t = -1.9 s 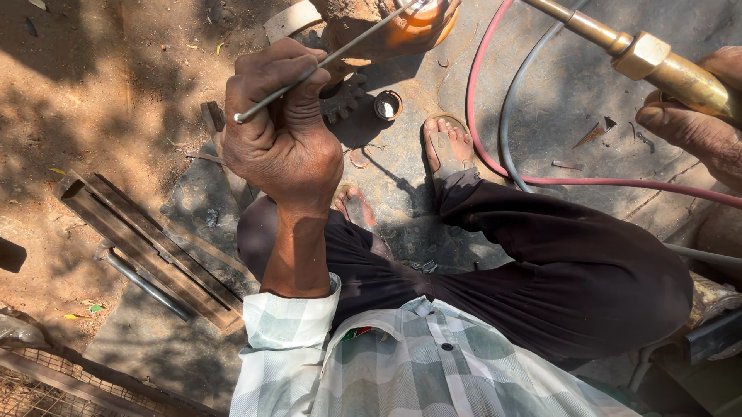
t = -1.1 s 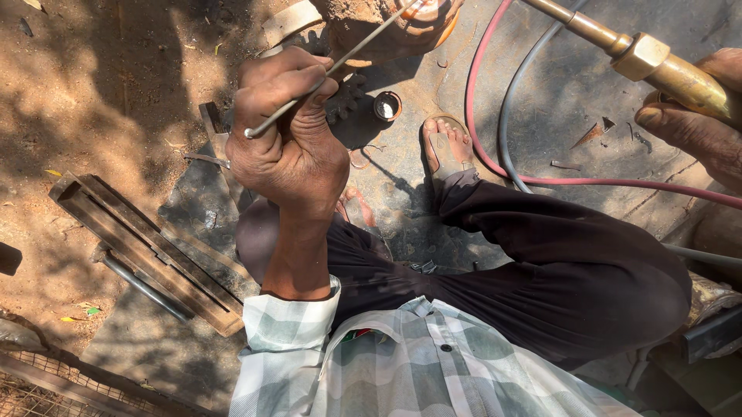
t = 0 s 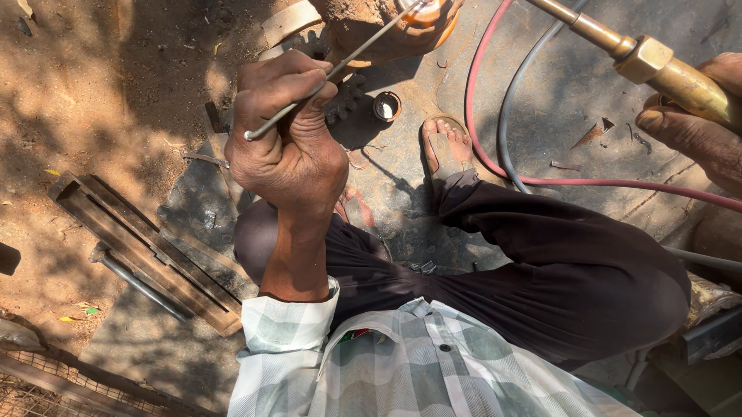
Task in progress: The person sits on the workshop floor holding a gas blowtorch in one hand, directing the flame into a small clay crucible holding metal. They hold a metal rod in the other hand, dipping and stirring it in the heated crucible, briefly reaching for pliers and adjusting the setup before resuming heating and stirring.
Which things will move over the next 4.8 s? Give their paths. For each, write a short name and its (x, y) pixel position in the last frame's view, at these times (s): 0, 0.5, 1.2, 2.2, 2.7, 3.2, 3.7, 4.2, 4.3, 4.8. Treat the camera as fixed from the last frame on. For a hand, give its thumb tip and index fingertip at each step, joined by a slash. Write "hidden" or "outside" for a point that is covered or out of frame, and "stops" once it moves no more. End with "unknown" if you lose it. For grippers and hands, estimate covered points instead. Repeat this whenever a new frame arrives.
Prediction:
right hand: (644, 121)/(653, 114) (645, 123)/(655, 112) (639, 123)/(654, 113) (632, 119)/(633, 119) (652, 125)/(663, 118) (642, 123)/(658, 115) (641, 125)/(654, 117) stops

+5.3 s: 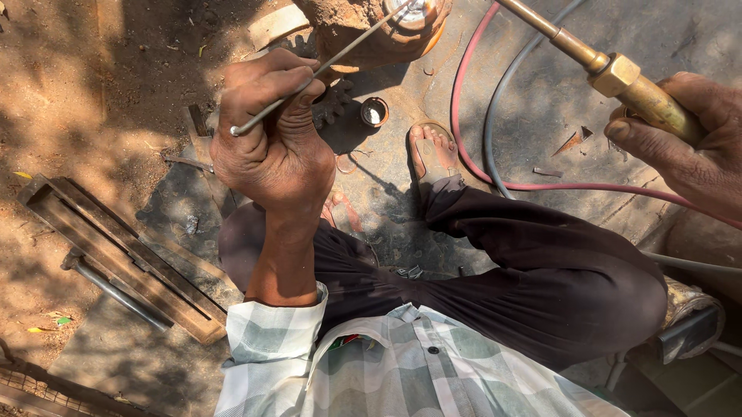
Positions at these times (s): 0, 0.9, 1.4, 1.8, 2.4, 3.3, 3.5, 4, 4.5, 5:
thin metal rod: (323, 66) (327, 61) (326, 54) (328, 54) (329, 52) (330, 55) (324, 53) (329, 57) (321, 52) (322, 56)
brass gas blowtorch: (598, 64) (600, 73) (601, 64) (600, 64) (599, 65) (593, 69) (589, 69) (585, 83) (580, 74) (583, 84)
left hand: (315, 80)/(301, 79) (317, 73)/(309, 72) (308, 64)/(301, 66) (313, 63)/(302, 64) (319, 61)/(306, 62) (312, 63)/(303, 67) (307, 66)/(298, 65) (305, 68)/(295, 72) stops
right hand: (614, 138)/(619, 131) (615, 144)/(626, 133) (612, 137)/(633, 128) (612, 140)/(627, 127) (611, 136)/(627, 126) (606, 140)/(619, 129) (600, 139)/(614, 129) (596, 152)/(611, 137) (593, 145)/(605, 132) (592, 153)/(602, 141)

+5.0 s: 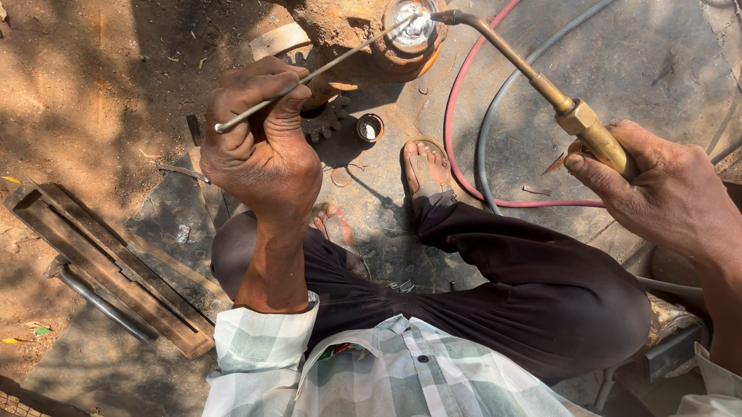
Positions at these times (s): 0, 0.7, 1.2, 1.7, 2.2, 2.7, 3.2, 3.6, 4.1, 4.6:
thin metal rod: (317, 72) (314, 72) (311, 70) (315, 71) (305, 87) (314, 117) (317, 104) (327, 93) (338, 93) (330, 95)
brass gas blowtorch: (565, 107) (562, 113) (561, 101) (561, 100) (569, 106) (574, 134) (591, 133) (596, 120) stops
left hand: (298, 80)/(286, 83) (294, 79)/(282, 84) (292, 79)/(280, 83) (298, 82)/(284, 83) (293, 102)/(274, 102) (291, 154)/(268, 151) (299, 128)/(278, 125) (311, 114)/(293, 114) (322, 112)/(305, 112) (324, 113)/(306, 108)
right hand: (575, 172)/(584, 161) (573, 175)/(585, 167) (569, 166)/(576, 152) (569, 165)/(575, 150) (570, 175)/(586, 163) (573, 197)/(588, 184) (586, 182)/(604, 166) (588, 171)/(607, 161) stops

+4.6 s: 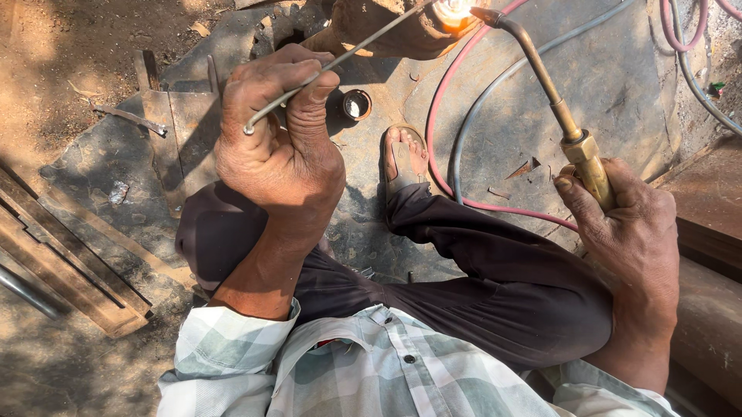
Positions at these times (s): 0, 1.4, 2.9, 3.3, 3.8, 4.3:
thin metal rod: (339, 60) (356, 62) (359, 63) (357, 60) (342, 63) (350, 61)
brass gas blowtorch: (573, 136) (563, 130) (561, 129) (564, 127) (561, 129) (547, 129)
left hand: (328, 80)/(309, 70) (342, 81)/(324, 72) (348, 77)/(333, 75) (346, 70)/(330, 71) (340, 77)/(320, 76) (340, 75)/(322, 72)
right hand: (559, 182)/(574, 176) (553, 181)/(564, 173) (553, 180)/(563, 171) (554, 178)/(562, 168) (550, 180)/(561, 166) (541, 179)/(559, 168)

